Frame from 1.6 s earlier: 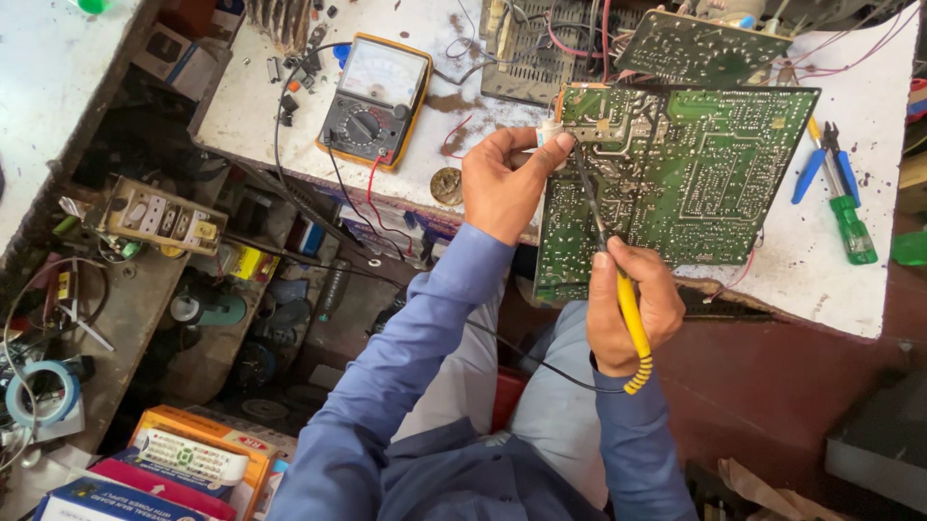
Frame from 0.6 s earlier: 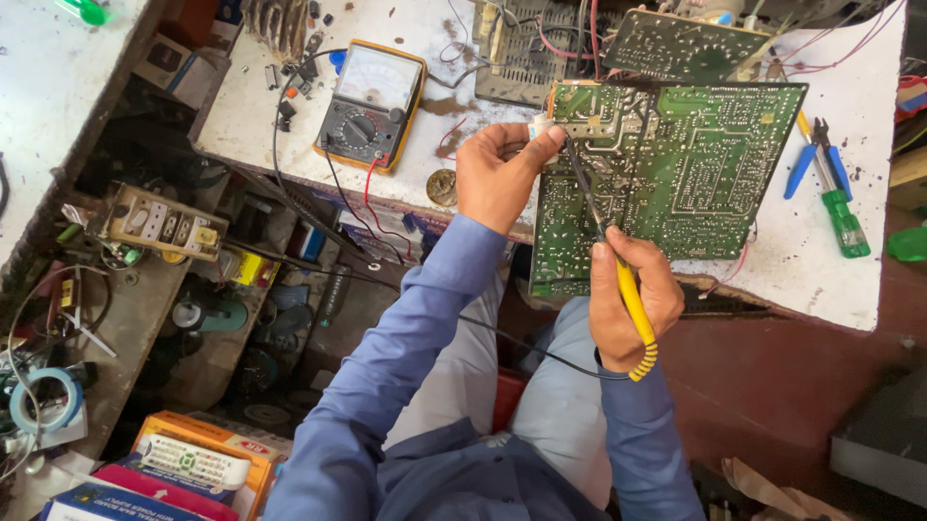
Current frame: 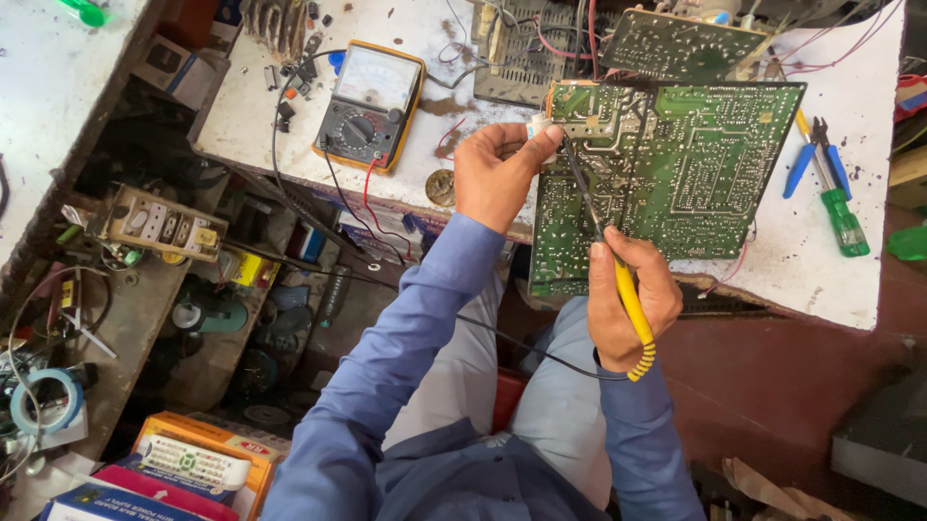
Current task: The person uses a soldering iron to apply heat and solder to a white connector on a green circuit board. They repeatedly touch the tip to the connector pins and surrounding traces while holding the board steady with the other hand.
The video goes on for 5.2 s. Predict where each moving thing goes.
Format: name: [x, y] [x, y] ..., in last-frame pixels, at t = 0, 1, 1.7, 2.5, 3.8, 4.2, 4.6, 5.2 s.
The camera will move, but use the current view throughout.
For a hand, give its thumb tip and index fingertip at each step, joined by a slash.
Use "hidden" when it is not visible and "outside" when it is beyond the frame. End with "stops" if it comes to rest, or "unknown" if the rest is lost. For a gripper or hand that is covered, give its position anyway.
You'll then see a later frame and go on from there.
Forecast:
yellow-handled soldering iron: [611, 253] [617, 255] [677, 311] [628, 274] [612, 255] [618, 251] stops
small white connector piece: [539, 127] [541, 126] [372, 288] [541, 139] [541, 134] stops
left hand: [553, 132]/[543, 137] [551, 136]/[543, 139] [379, 300]/[365, 292] [555, 146]/[545, 142] [554, 138]/[545, 142] stops
right hand: [599, 245]/[613, 233] [606, 245]/[618, 231] [690, 318]/[696, 300] [627, 272]/[636, 258] [598, 249]/[612, 237] [603, 245]/[617, 230] stops

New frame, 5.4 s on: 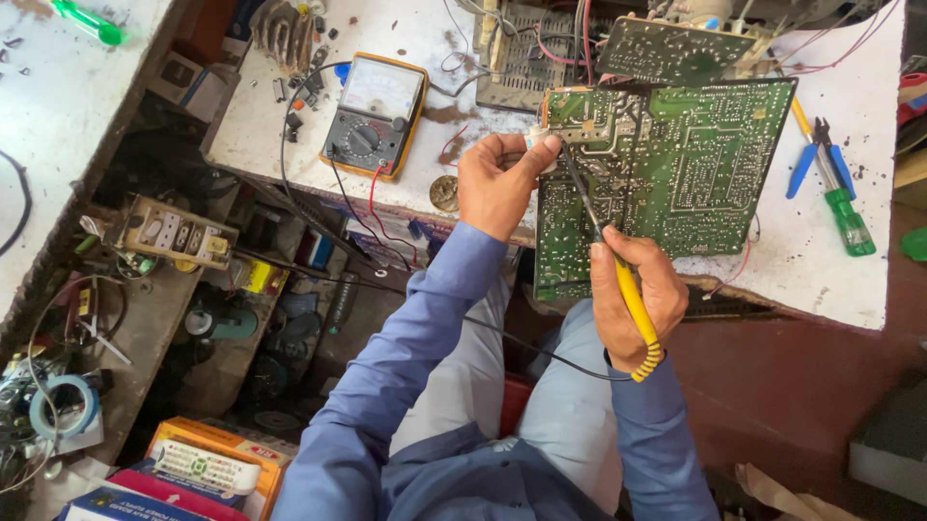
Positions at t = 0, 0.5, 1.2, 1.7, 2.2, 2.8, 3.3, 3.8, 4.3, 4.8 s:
yellow-handled soldering iron: [611, 252] [610, 251] [666, 320] [668, 293] [644, 279] [632, 269] [620, 248] [617, 246] [595, 251] [594, 249]
small white connector piece: [537, 139] [534, 134] [390, 291] [534, 134] [535, 117] [539, 118] [542, 117] [542, 115] [537, 111] [539, 107]
left hand: [547, 145]/[540, 149] [549, 142]/[541, 146] [401, 298]/[387, 290] [543, 144]/[535, 134] [548, 125]/[538, 123] [555, 126]/[540, 129] [557, 124]/[537, 130] [556, 122]/[536, 128] [553, 115]/[538, 126] [554, 113]/[538, 124]
right hand: [598, 246]/[612, 231] [598, 245]/[613, 230] [668, 319]/[676, 300] [668, 290]/[677, 275] [639, 276]/[651, 259] [626, 265]/[636, 248] [610, 240]/[621, 224] [606, 236]/[617, 222] [584, 242]/[598, 232] [580, 243]/[598, 233]

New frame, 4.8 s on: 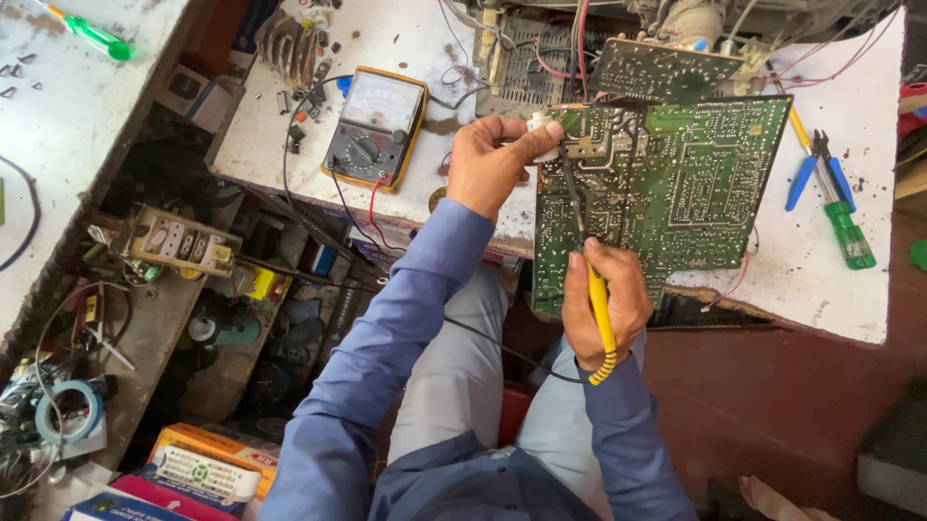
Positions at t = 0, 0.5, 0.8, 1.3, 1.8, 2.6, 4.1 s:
yellow-handled soldering iron: [589, 260] [587, 260] [590, 261] [590, 262] [588, 261] [635, 323] [604, 272]
small white connector piece: [539, 123] [540, 124] [541, 124] [541, 125] [539, 124] [327, 330] [542, 134]
left hand: [553, 129]/[538, 139] [554, 128]/[541, 139] [554, 130]/[540, 140] [553, 131]/[539, 141] [551, 133]/[537, 145] [371, 331]/[356, 311] [557, 145]/[532, 153]
right hand: [577, 255]/[594, 245] [575, 256]/[592, 246] [575, 256]/[592, 246] [575, 256]/[592, 247] [576, 255]/[591, 247] [634, 323]/[645, 305] [602, 262]/[607, 250]

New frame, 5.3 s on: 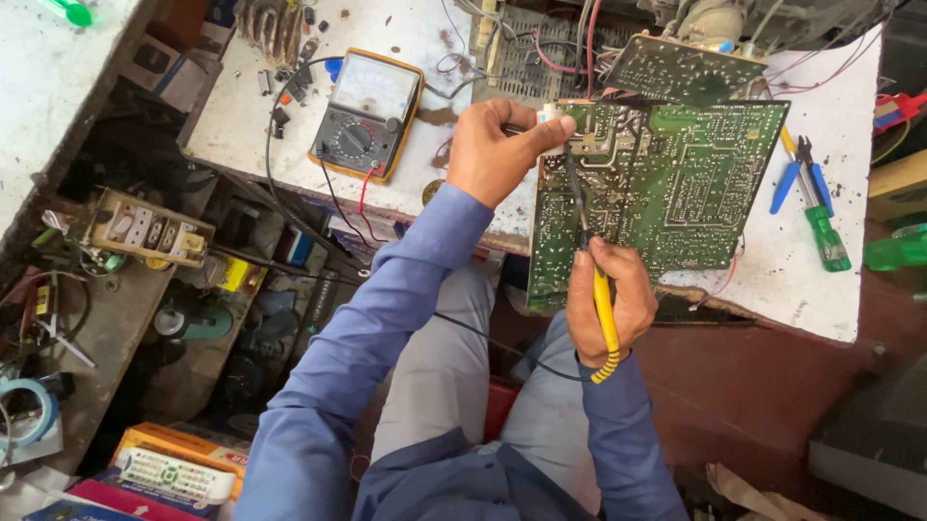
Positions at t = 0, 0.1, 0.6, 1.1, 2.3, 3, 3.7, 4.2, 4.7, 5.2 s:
yellow-handled soldering iron: [594, 259] [594, 259] [593, 259] [594, 258] [693, 322] [566, 285] [476, 241] [472, 233] [615, 274] [659, 288]
small white connector piece: [549, 116] [550, 115] [547, 114] [549, 113] [339, 291] [396, 168] [405, 158] [405, 156] [457, 159] [549, 125]
left hand: [566, 125]/[539, 138] [566, 125]/[540, 138] [566, 124]/[542, 140] [567, 123]/[542, 138] [388, 286]/[380, 274] [403, 182]/[399, 171] [416, 166]/[394, 161] [417, 167]/[393, 166] [469, 173]/[456, 157] [563, 139]/[532, 138]
right hand: [583, 253]/[596, 245] [583, 253]/[596, 246] [582, 254]/[596, 246] [584, 252]/[596, 242] [712, 331]/[713, 314] [561, 282]/[569, 267] [466, 228]/[470, 223] [460, 219]/[464, 222] [620, 267]/[620, 255] [668, 282]/[668, 269]

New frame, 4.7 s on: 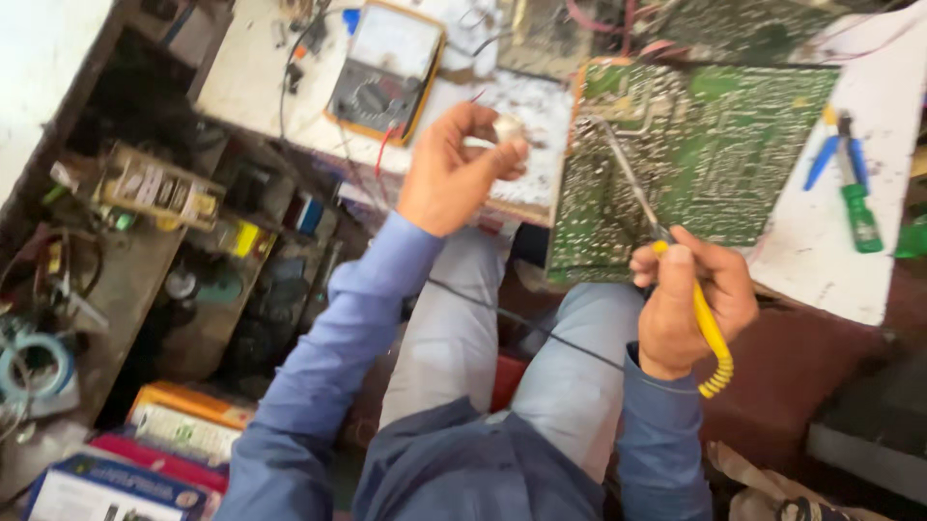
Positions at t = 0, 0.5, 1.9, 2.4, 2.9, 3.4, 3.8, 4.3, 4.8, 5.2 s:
yellow-handled soldering iron: [674, 256] [717, 272] [675, 220] [681, 212] stops
small white connector piece: [508, 130] [606, 96] [600, 83] stops
left hand: [521, 146]/[506, 129] [621, 112]/[585, 111] [616, 96]/[590, 104] [615, 94]/[587, 102] stops
right hand: [680, 248]/[679, 236] [728, 266]/[727, 253] [661, 211]/[678, 200] [666, 208]/[685, 192] stops

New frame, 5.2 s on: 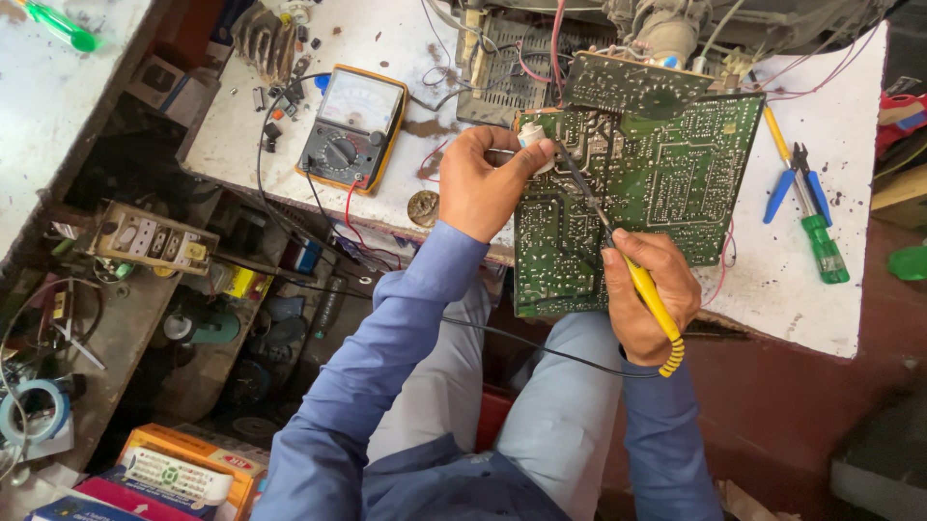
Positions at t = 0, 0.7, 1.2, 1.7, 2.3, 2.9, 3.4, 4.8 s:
yellow-handled soldering iron: [620, 250] [619, 250] [618, 252] [622, 254] [725, 331] [663, 302] [624, 276] [625, 251]
left hand: [546, 146]/[521, 155] [547, 146]/[521, 156] [547, 149]/[525, 160] [538, 153]/[518, 164] [302, 356]/[280, 350] [532, 166]/[510, 153] [560, 149]/[529, 156] [551, 143]/[530, 150]
right hand: [608, 250]/[621, 233] [606, 250]/[620, 236] [608, 250]/[623, 238] [611, 251]/[624, 237] [737, 345]/[735, 331] [658, 295]/[668, 278] [619, 273]/[630, 260] [613, 249]/[627, 235]

